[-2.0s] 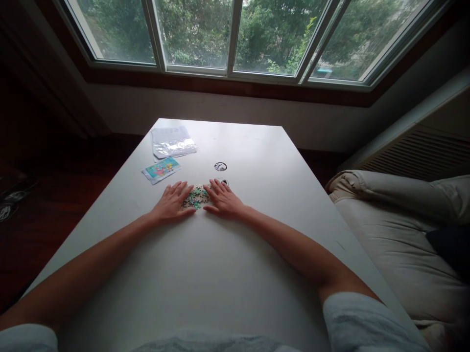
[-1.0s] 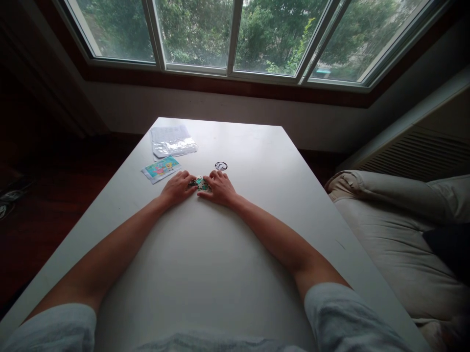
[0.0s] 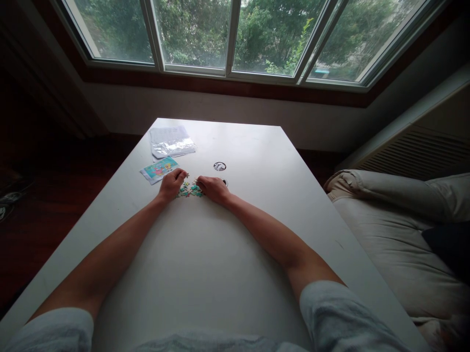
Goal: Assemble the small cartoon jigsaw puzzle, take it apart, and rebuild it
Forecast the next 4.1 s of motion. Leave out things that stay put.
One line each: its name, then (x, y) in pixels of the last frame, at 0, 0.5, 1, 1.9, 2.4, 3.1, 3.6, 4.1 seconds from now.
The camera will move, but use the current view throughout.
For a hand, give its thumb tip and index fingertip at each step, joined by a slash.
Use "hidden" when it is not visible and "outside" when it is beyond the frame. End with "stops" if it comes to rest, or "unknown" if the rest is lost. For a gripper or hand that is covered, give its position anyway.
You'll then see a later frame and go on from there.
left hand: (185, 173)/(186, 177) (187, 175)/(188, 174) (188, 174)/(190, 172) (185, 179)/(192, 175) (182, 179)/(184, 178) (182, 195)/(186, 190) (181, 186)/(183, 185) (182, 208)/(186, 194)
right hand: (198, 184)/(199, 185) (204, 184)/(198, 182) (202, 177)/(199, 180) (206, 200)/(211, 190) (203, 197)/(199, 194) (203, 188)/(200, 187) stops

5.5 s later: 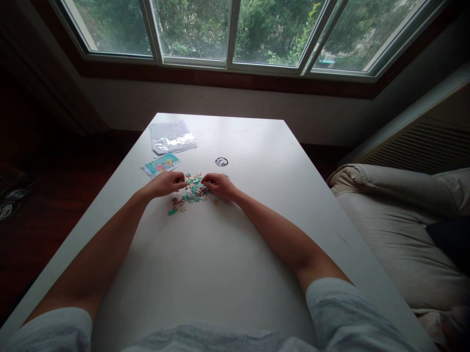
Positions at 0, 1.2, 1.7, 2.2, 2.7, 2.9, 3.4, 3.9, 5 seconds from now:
pile of small jigsaw pieces: (191, 193) (183, 188) (188, 187) (195, 182) (196, 180) (199, 177) (198, 175) (196, 178) (191, 173)
left hand: (188, 185)/(183, 187) (180, 186)/(178, 182) (188, 204)/(180, 177) (198, 192)/(191, 171) (197, 187)/(195, 170) (197, 182)/(198, 170) (193, 172)/(197, 165) (196, 177)/(193, 167) (202, 173)/(199, 164)
right hand: (206, 184)/(203, 185) (187, 190)/(190, 171) (197, 166)/(190, 165) (205, 185)/(201, 179) (202, 184)/(202, 171) (200, 184)/(200, 171) (202, 176)/(201, 169) (203, 175)/(198, 167) (235, 185)/(230, 187)

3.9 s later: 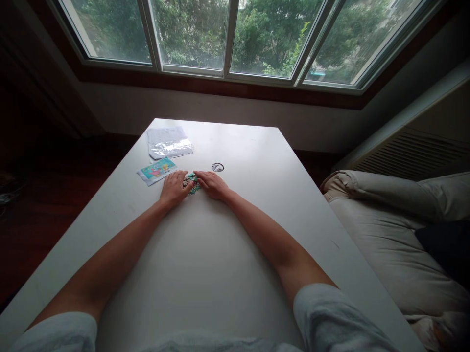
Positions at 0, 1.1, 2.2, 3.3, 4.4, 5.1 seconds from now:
cartoon reference picture sheet: (156, 171) (156, 171) (140, 176) (137, 185) stops
left hand: (192, 182)/(188, 172) (197, 178)/(194, 169) (155, 176)/(154, 174) (196, 180)/(194, 171) (201, 179)/(196, 171) (204, 185)/(205, 179)
right hand: (198, 180)/(193, 172) (230, 190)/(225, 193) (230, 191)/(225, 193) (225, 198)/(222, 199) stops

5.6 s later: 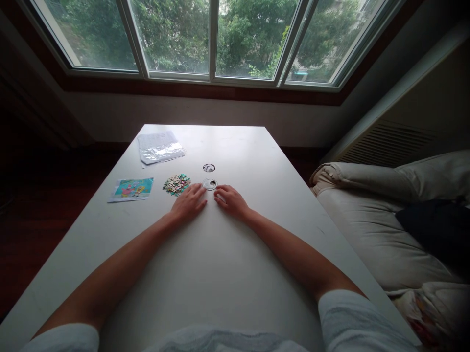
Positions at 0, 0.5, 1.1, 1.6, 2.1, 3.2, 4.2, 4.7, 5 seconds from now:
left hand: (206, 201)/(207, 189) (207, 208)/(206, 189) (210, 209)/(208, 189) (207, 210)/(206, 189) (206, 214)/(208, 192) unknown
right hand: (217, 200)/(214, 197) (211, 209)/(213, 190) (213, 207)/(213, 190) (213, 210)/(214, 189) (213, 216)/(212, 192) (212, 211)/(211, 191) unknown

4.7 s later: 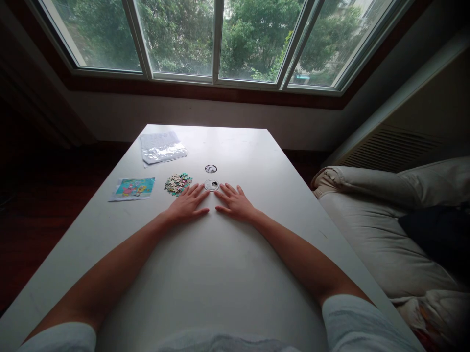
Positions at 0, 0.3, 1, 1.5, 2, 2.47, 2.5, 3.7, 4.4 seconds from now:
pile of small jigsaw pieces: (178, 184) (178, 184) (178, 184) (178, 184) (178, 184) (178, 184) (178, 184) (198, 196) (208, 201)

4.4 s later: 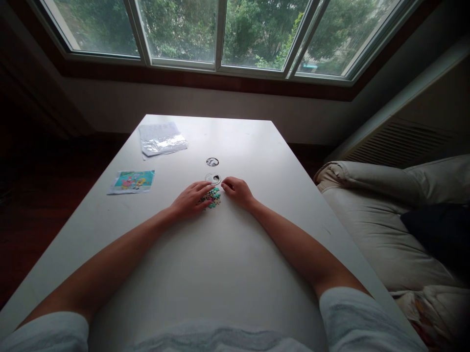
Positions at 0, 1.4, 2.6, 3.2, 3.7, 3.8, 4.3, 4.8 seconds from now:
pile of small jigsaw pieces: (209, 197) (205, 205) stops
left hand: (210, 201)/(216, 187) (203, 193)/(208, 192) (191, 182)/(194, 182) (196, 188)/(198, 189) (208, 196)/(206, 194) (207, 195)/(205, 193) (204, 190)/(203, 192) (201, 189)/(199, 190)
right hand: (223, 185)/(222, 188) (215, 197)/(212, 195) (228, 183)/(229, 186) (220, 187)/(220, 188) (210, 197)/(209, 193) (211, 196)/(211, 194) (211, 197)/(211, 194) (207, 196)/(207, 193)

